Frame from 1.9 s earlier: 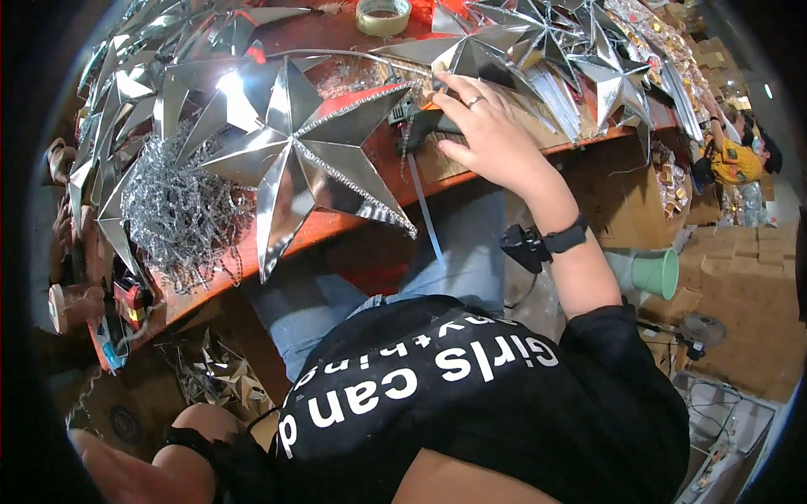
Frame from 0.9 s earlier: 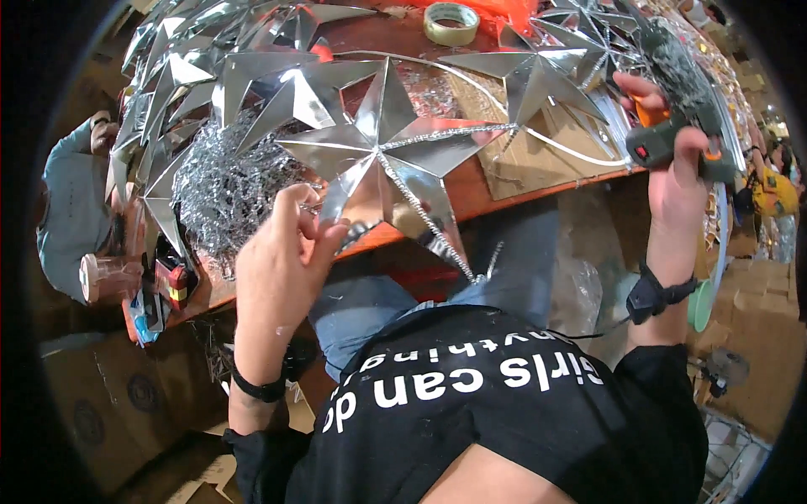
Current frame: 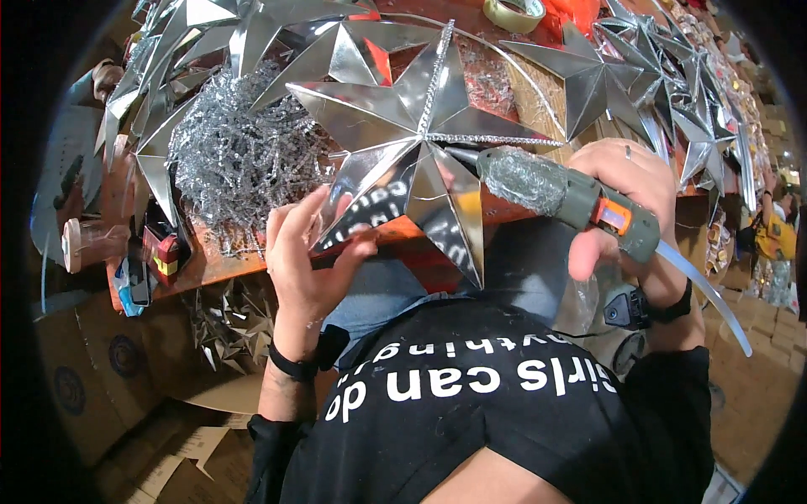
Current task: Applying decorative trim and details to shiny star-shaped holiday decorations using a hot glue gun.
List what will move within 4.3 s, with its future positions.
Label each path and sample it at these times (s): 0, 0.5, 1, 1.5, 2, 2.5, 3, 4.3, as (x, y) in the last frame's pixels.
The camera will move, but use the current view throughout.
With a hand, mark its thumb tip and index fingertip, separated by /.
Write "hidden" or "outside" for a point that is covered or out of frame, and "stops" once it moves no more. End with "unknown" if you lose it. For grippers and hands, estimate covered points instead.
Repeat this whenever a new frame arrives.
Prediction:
dark green hot glue gun: (567, 197) (549, 175) (562, 219) (561, 242) (584, 289) (603, 259) (558, 212) (560, 294)
left hand: (362, 241)/(321, 189) (269, 226)/(263, 207) (293, 206)/(258, 199) (308, 203)/(271, 194) (301, 199)/(278, 191) (320, 282)/(316, 246) (402, 315)/(402, 287) (244, 223)/(235, 197)
right hand: (550, 279)/(579, 184) (535, 262)/(562, 168) (565, 305)/(585, 193) (570, 325)/(580, 212) (582, 330)/(599, 250) (596, 334)/(592, 242) (543, 290)/(570, 185) (559, 328)/(585, 252)

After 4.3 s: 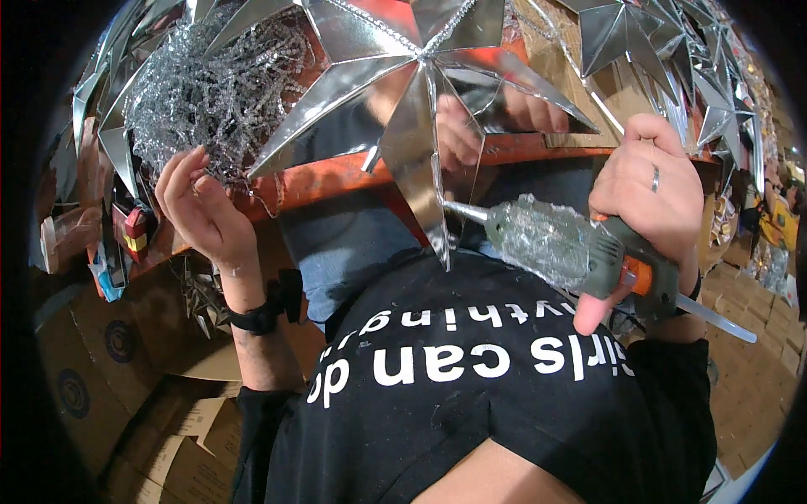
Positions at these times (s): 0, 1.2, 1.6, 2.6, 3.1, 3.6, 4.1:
dark green hot glue gun: (583, 255) (575, 158) (576, 182) (551, 321) (608, 252) (625, 78) (600, 96)
left hand: (201, 179)/(192, 151) (409, 315)/(403, 245) (402, 304)/(394, 236) (376, 294)/(355, 211) (310, 221)/(295, 181) (271, 221)/(265, 204) unknown
right hand: (574, 294)/(610, 206) (538, 234)/(586, 140) (529, 263)/(591, 167) (578, 281)/(587, 258) (583, 318)/(623, 217) (659, 103)/(641, 62) (645, 130)/(628, 76)

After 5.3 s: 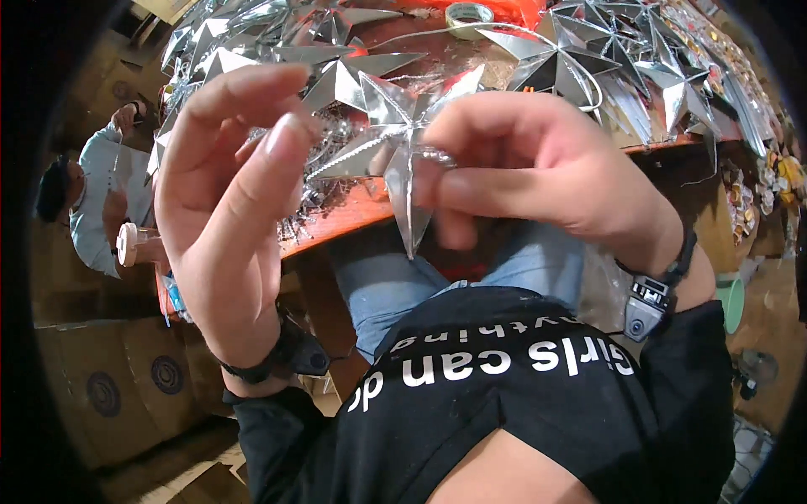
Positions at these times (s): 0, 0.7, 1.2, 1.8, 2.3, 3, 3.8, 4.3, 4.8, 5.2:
large silver foil star: (411, 127) (411, 127) (411, 127) (411, 127) (411, 127) (411, 127) (411, 127) (408, 128) (395, 135) (395, 135)
silver beaded trim strip: (422, 151) (408, 178) (410, 191) (408, 191) (411, 192) (411, 193) (357, 188) stops
silver beaded trim strip: hidden hidden hidden hidden hidden hidden hidden hidden (131, 73) (203, 38)
left hand: (282, 130)/(283, 76) (368, 240)/(370, 232) (401, 274)/(391, 278) (410, 279)/(399, 284) (419, 284)/(406, 294) (426, 282)/(412, 290) (327, 232)/(323, 232) (291, 203)/(285, 202) (94, 89)/(110, 72) unknown
right hand: (459, 173)/(404, 157) (451, 120)/(452, 122) (429, 139)/(433, 127) (425, 129)/(424, 121) (426, 121)/(431, 110) (441, 140)/(428, 123) (498, 120)/(501, 108) (528, 114)/(512, 156) (480, 200)/(491, 204) unknown

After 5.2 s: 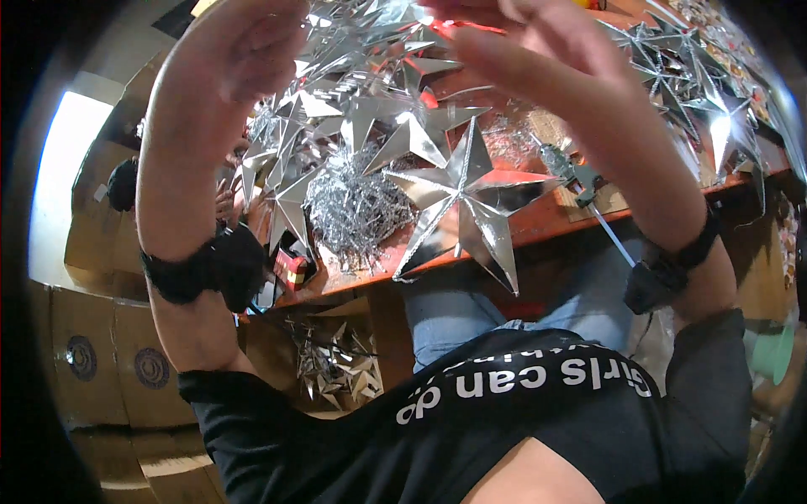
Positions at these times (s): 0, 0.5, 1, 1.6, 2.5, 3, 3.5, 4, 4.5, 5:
silver beaded trim strip: (285, 109) (513, 138) (411, 76) (419, 60) (428, 42) (457, 45) (474, 48) (488, 51) (520, 86) (511, 151)
left hand: outside (481, 156)/(493, 127) (513, 133)/(515, 87) (330, 160)/(326, 151) (443, 101)/(455, 125) (431, 38)/(482, 43) (382, 113)/(376, 98) (421, 65)/(434, 71) (497, 78)/(511, 80) (457, 153)/(471, 165)
right hand: (515, 141)/outside (530, 133)/(502, 135) outside/(405, 14) outside outside outside/(432, 8) unknown

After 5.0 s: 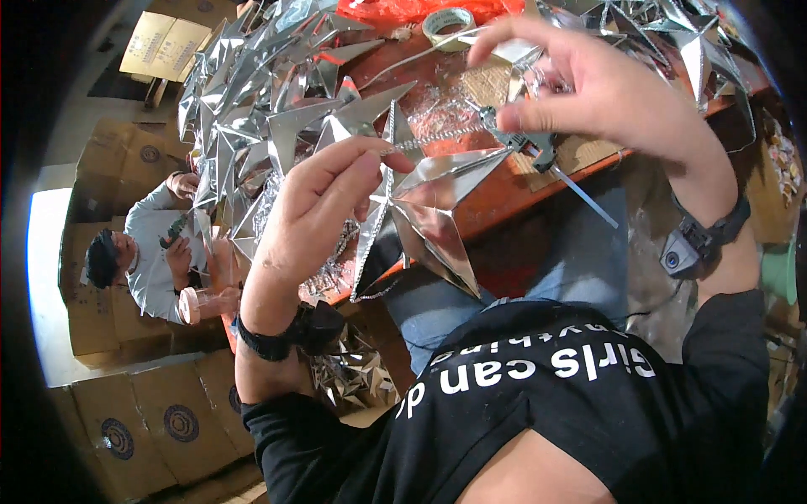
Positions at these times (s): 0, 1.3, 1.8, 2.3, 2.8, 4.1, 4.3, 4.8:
silver beaded trim strip: (444, 135) (444, 175) (453, 172) (456, 170) (419, 145) stops
silver beaded trim strip: hidden hidden hidden hidden hidden (512, 146) (472, 171) (466, 212)
left hand: (374, 160)/(398, 165) (381, 189)/(373, 195) (389, 196)/(376, 195) (387, 196)/(374, 196) (329, 191)/(341, 191) (480, 229)/(482, 198) (432, 219)/(443, 218) (393, 222)/(398, 221)
right hand: (493, 105)/(489, 90) (507, 148)/(524, 147) (518, 145)/(537, 151) (520, 143)/(537, 146) (545, 108)/(531, 114) outside/(453, 23) (560, 15)/(519, 42) (536, 209)/(545, 200)

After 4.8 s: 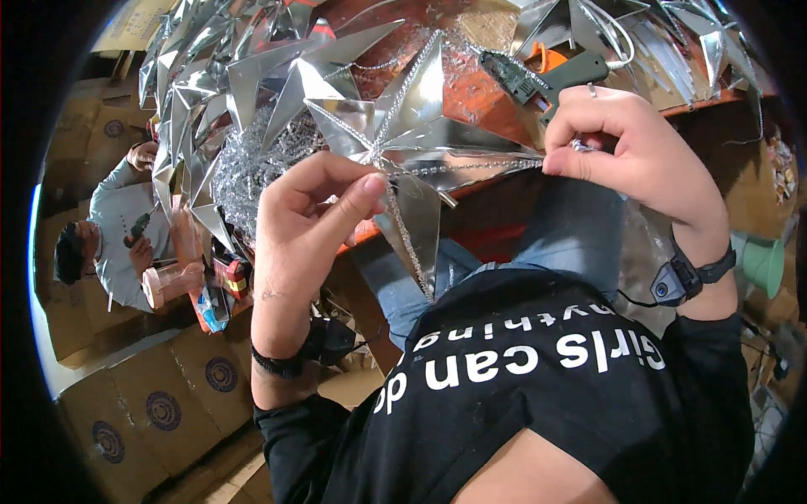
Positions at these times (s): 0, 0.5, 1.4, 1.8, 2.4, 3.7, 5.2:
large silver foil star: (376, 154) (376, 154) (376, 154) (376, 154) (376, 154) (376, 154) outside
silver beaded trim strip: (464, 166) (459, 158) (460, 149) (466, 160) (467, 154) (469, 149) hidden
left hand: (373, 177)/(379, 175) (376, 159)/(368, 167) (378, 144)/(355, 162) (373, 146)/(351, 158) (372, 148)/(353, 162) (232, 148)/(236, 131) (259, 255)/(277, 260)
right hand: (555, 169)/(563, 160) (547, 161)/(564, 157) (536, 152)/(550, 160) (556, 175)/(572, 177) (558, 158)/(572, 166) (584, 155)/(573, 151) (572, 17)/outside

